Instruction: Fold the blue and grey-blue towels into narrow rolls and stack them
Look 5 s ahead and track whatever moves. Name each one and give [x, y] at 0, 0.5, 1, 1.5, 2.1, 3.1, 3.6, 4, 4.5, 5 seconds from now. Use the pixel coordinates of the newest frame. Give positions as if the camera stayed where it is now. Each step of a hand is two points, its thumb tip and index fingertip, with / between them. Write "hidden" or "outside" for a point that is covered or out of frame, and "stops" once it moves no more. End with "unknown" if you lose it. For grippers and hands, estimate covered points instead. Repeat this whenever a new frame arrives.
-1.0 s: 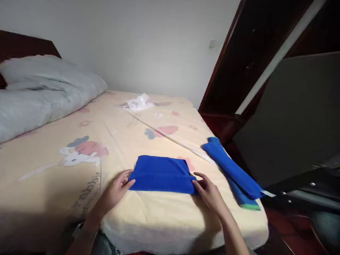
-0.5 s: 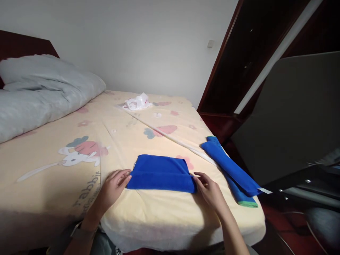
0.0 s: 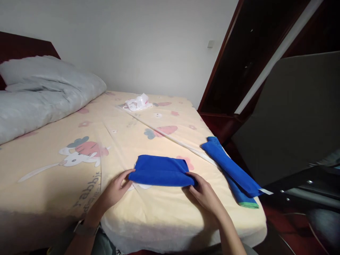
blue towel: [161, 173] [163, 168] [163, 164] [163, 163] [166, 169] [172, 170] [247, 155] [231, 166] [228, 167] [226, 165]
left hand: [131, 180]/[135, 171] [136, 173]/[135, 166] [133, 165]/[133, 163] [136, 167]/[145, 157] [139, 156]/[139, 152] [143, 165]/[144, 161] [153, 157]/[156, 157] [148, 157]/[149, 156] [146, 161]/[148, 161] [149, 164]/[151, 166]
right hand: [191, 185]/[187, 173] [191, 176]/[190, 169] [195, 170]/[192, 166] [186, 173]/[183, 161] [196, 168]/[195, 163] [206, 181]/[203, 173] [265, 172]/[268, 175] [234, 181]/[235, 184] [227, 165]/[234, 167] [223, 162]/[229, 161]

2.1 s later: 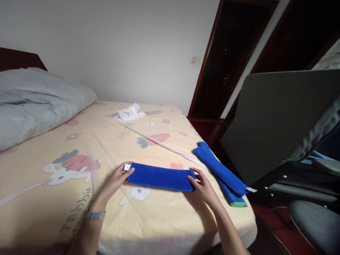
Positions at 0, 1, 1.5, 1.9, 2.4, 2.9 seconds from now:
blue towel: [161, 178] [168, 179] [234, 158] [221, 170] [219, 171] [217, 169]
left hand: [134, 167]/[134, 162] [138, 176]/[139, 172] [148, 167]/[151, 166] [143, 167]/[144, 167] [141, 171]/[143, 171] [144, 175]/[146, 176]
right hand: [190, 174]/[189, 169] [200, 186]/[196, 179] [250, 172]/[253, 176] [225, 184]/[227, 187] [218, 169]/[224, 170] [214, 167]/[220, 164]

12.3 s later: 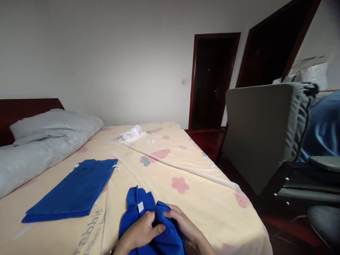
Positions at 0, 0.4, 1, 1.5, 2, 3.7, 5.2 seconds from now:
blue towel: [151, 224] outside hidden hidden [154, 190] [163, 191] [160, 183]
left hand: [165, 225]/[166, 211] outside unknown
right hand: [166, 214]/[161, 211] [185, 249]/[178, 246] unknown

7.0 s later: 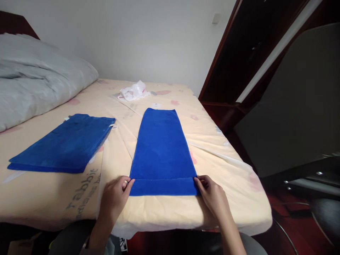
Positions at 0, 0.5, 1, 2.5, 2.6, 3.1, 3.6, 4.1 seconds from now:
left hand: [133, 180]/[130, 183] [135, 190]/[142, 189] [136, 193]/[144, 183] [131, 180]/[132, 176] [131, 180]/[132, 176] [131, 183]/[136, 180] [128, 191]/[138, 183] [133, 178]/[133, 174]
right hand: [196, 178]/[196, 181] [198, 181]/[193, 177] [193, 195]/[188, 179] [196, 184]/[190, 181] [197, 183]/[190, 179] [198, 183]/[193, 181] [197, 193]/[189, 179] [197, 173]/[192, 172]

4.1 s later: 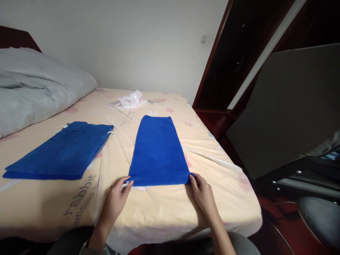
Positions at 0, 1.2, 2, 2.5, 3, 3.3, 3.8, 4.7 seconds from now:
blue towel: [158, 152] [159, 161] [159, 161] [159, 161] [159, 155] [159, 154] [159, 161] [159, 155]
left hand: [131, 183]/[131, 179] [130, 190]/[127, 194] [122, 187]/[122, 182] [123, 202]/[135, 194] [129, 181]/[128, 175] [133, 182]/[129, 171] [131, 188]/[130, 182] [128, 185]/[131, 179]
right hand: [191, 176]/[187, 176] [192, 185]/[189, 185] [195, 191]/[189, 191] [190, 201]/[182, 190] [192, 177]/[189, 175] [188, 177]/[188, 171] [192, 184]/[191, 178] [191, 179]/[189, 175]

